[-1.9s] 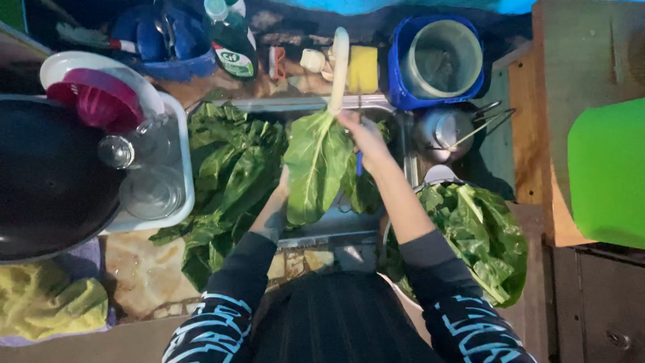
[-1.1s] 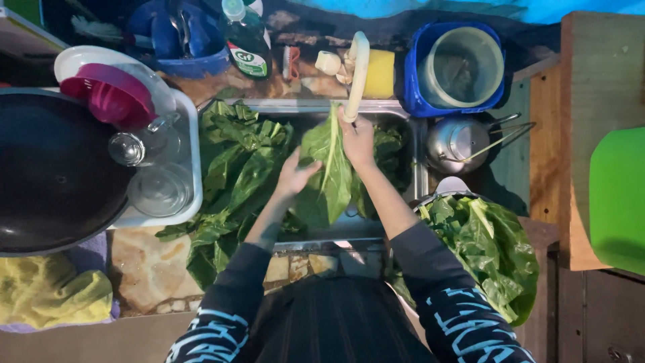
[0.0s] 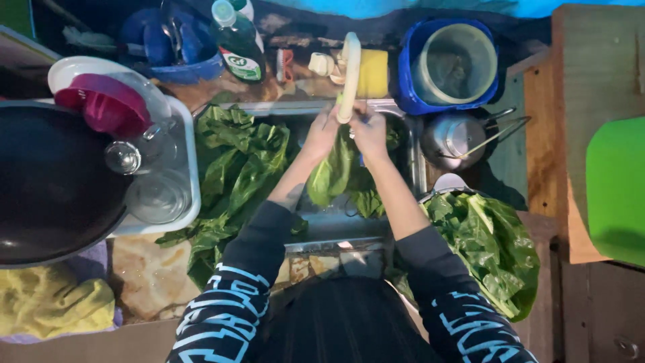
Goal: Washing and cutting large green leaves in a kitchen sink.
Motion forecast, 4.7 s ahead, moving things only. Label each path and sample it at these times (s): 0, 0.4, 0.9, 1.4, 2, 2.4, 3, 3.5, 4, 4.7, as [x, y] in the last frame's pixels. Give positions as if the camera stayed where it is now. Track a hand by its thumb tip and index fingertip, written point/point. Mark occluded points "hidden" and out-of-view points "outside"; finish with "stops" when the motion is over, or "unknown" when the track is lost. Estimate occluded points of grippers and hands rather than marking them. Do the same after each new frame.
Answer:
broad green chard leaf: [332, 169] [345, 153] [338, 130] [335, 155] [353, 128] [357, 134] [333, 158] [331, 137] [348, 131] [330, 129]
blue-handled knife: [381, 107] [395, 91] [406, 97] [366, 121] [394, 115] [385, 130] hidden hidden [400, 91] [381, 107]
left hand: [337, 109]/[341, 104] [341, 139]/[345, 137] [304, 143]/[305, 134] [342, 131]/[324, 108] [335, 149]/[335, 147] [323, 159]/[311, 138] [321, 134]/[331, 126] [314, 121]/[319, 119] [338, 121]/[335, 123] [312, 136]/[310, 120]
right hand: [345, 111]/[347, 104] [368, 97]/[371, 93] [392, 88]/[392, 85] [352, 112]/[353, 113] [391, 83]/[390, 85] [386, 93]/[383, 96] [331, 126]/[334, 115] [355, 121]/[361, 127] [369, 93]/[374, 90] [363, 89]/[366, 82]

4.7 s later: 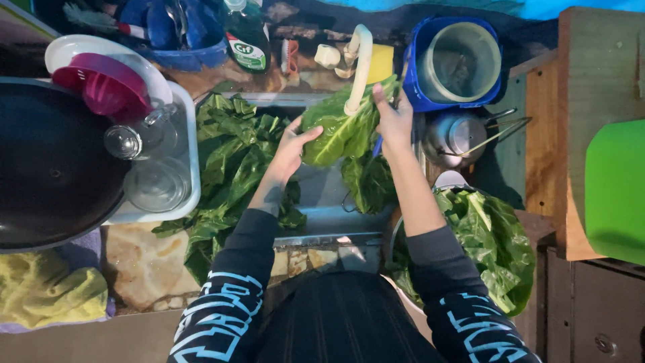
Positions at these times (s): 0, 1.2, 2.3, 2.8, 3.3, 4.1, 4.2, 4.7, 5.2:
broad green chard leaf: [341, 125] [353, 124] [359, 138] [366, 119] [359, 121] [317, 124] [313, 129] [359, 143] [513, 234]
blue-handled knife: [393, 106] [388, 119] [378, 111] [402, 94] [410, 106] [388, 124] [388, 118] [429, 159] [588, 319]
left hand: [322, 131]/[319, 115] [331, 134]/[335, 129] [362, 118]/[356, 118] [349, 143]/[338, 148] [311, 135]/[315, 130] [258, 136]/[257, 124] [257, 141]/[254, 123] [287, 166]/[283, 163] [292, 187]/[295, 185]
right hand: [377, 86]/[380, 79] [361, 97]/[380, 78] [363, 108]/[365, 108] [390, 80]/[386, 79] [413, 78]/[407, 78] [379, 97]/[380, 102] [374, 103]/[374, 109] [418, 130]/[413, 135] [597, 282]/[604, 280]

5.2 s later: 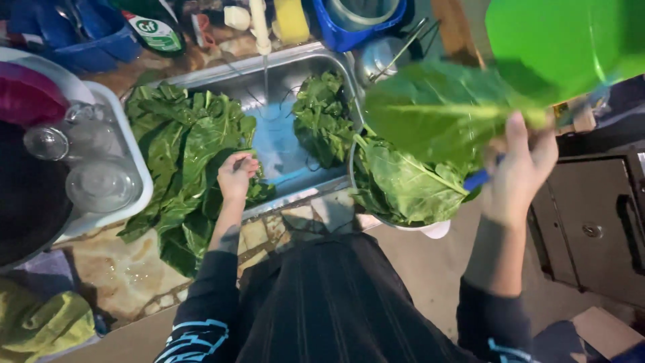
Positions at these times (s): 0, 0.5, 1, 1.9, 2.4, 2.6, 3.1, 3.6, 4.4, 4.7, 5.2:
broad green chard leaf: [443, 111] [409, 139] stops
long green chard leaf with thick stalk: hidden hidden hidden [208, 148] [208, 148] [212, 144] [203, 123] [253, 113] [272, 120] [274, 103] [254, 125]
blue-handled knife: [519, 151] [491, 172] [430, 149] [379, 105] [351, 84] [351, 84] [286, 115] [274, 78] [290, 91] [288, 84] [293, 75]
left hand: [249, 156]/[251, 155] [245, 168]/[246, 166] [235, 173]/[236, 170] [199, 170]/[194, 160] [195, 139]/[188, 140] [213, 131]/[201, 129] [191, 137]/[183, 133] [239, 152]/[230, 149] [266, 103]/[262, 93] [276, 106]/[271, 99] [273, 73]/[270, 71]
right hand: [514, 113]/[521, 111] [477, 180]/[493, 176] [422, 150]/[430, 144] [369, 109]/[381, 102] [341, 86]/[343, 76] [342, 85]/[342, 78] [270, 105]/[262, 107] [248, 79]/[256, 78] [268, 74]/[266, 77] [262, 60]/[262, 68] [266, 55]/[272, 50]

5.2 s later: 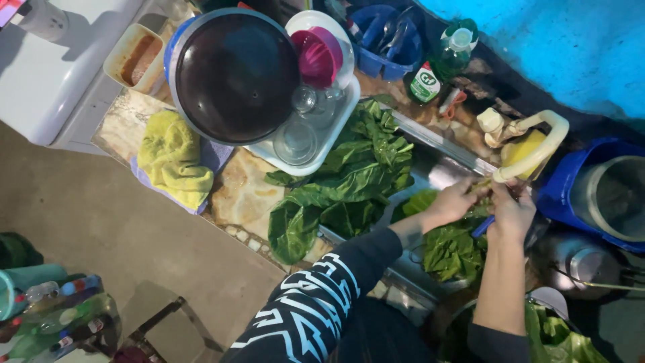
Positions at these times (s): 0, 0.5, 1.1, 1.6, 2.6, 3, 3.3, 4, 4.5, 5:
long green chard leaf with thick stalk: [425, 202] [428, 198] [429, 201] [433, 199] [448, 196] [467, 193] [462, 191] [473, 193] [487, 175] [480, 196]
blue-handled knife: [499, 210] [503, 210] [503, 205] [503, 209] [524, 205] [507, 211] [519, 205] [521, 213] [494, 213] [504, 215]
left hand: [484, 190]/[481, 182] [498, 176]/[484, 195] [505, 178]/[509, 167] [500, 179]/[497, 173] [495, 189]/[492, 186] [483, 191]/[478, 186] [496, 186]/[491, 174] [497, 193]/[494, 180] [485, 172]/[484, 163] [492, 194]/[493, 178]
right hand: [497, 178]/[506, 178] [507, 181]/[509, 182] [505, 184]/[510, 177] [502, 187]/[508, 186] [512, 184]/[521, 184] [491, 184]/[506, 183] [503, 182]/[514, 189] [506, 188]/[520, 183] [474, 189]/[482, 196] [503, 184]/[506, 184]

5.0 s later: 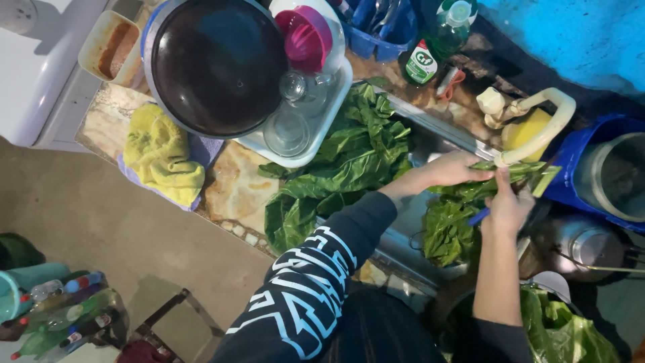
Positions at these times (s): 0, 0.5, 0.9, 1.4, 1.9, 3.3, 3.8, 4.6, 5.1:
long green chard leaf with thick stalk: [479, 180] [479, 180] [472, 182] [468, 179] [483, 182] [497, 178] [530, 183] [546, 195] [538, 194]
blue-handled knife: [504, 199] [507, 199] [494, 197] [492, 190] [527, 194] [578, 209] [590, 222] [616, 237] [609, 234]
left hand: [491, 177]/[492, 160] [490, 171]/[488, 158] [493, 178]/[480, 155] [496, 163]/[475, 154] [486, 185]/[476, 176] [412, 165]/[414, 161] [426, 153]/[420, 162] [456, 164]/[453, 170] [445, 168]/[447, 168]
right hand: [502, 167]/[505, 167] [494, 170]/[515, 159] [510, 164]/[501, 166] [505, 161]/[504, 158] [529, 168]/[536, 163] [593, 188]/[590, 186] [620, 202]/[607, 202] outside [635, 215]/[624, 213]

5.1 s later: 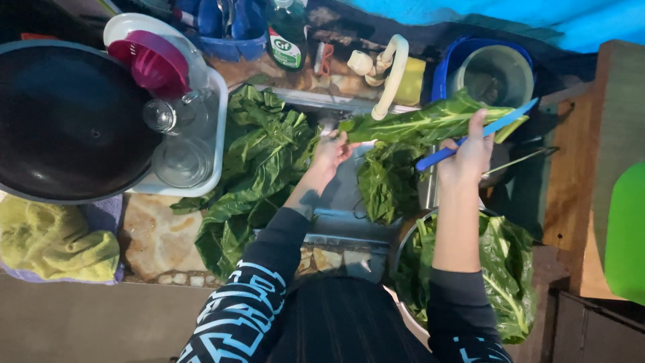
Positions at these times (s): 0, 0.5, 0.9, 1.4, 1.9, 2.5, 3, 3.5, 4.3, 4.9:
long green chard leaf with thick stalk: [421, 124] [367, 125] [379, 128] [389, 141] [363, 168] [358, 176] [365, 190] [452, 267] [509, 275] [482, 277]
blue-handled knife: [478, 134] [443, 142] [447, 138] [424, 145] [418, 160] [442, 182] [386, 201] [445, 238] [490, 340] [510, 309]
left hand: [345, 133]/[348, 132] [292, 132]/[295, 123] [312, 148]/[302, 129] [370, 138]/[369, 122] [372, 146]/[372, 143] [364, 158]/[367, 155] [367, 172]/[374, 164] [409, 228]/[413, 193] [464, 312]/[506, 297] [436, 309]/[489, 288]
right hand: [487, 112]/[482, 113] [431, 122]/[436, 128] [441, 117]/[441, 118] [412, 132]/[412, 126] [399, 141]/[390, 144] [415, 177]/[411, 176] [361, 209]/[392, 169] [425, 230]/[459, 213] [468, 339]/[496, 310] [458, 310]/[527, 267]

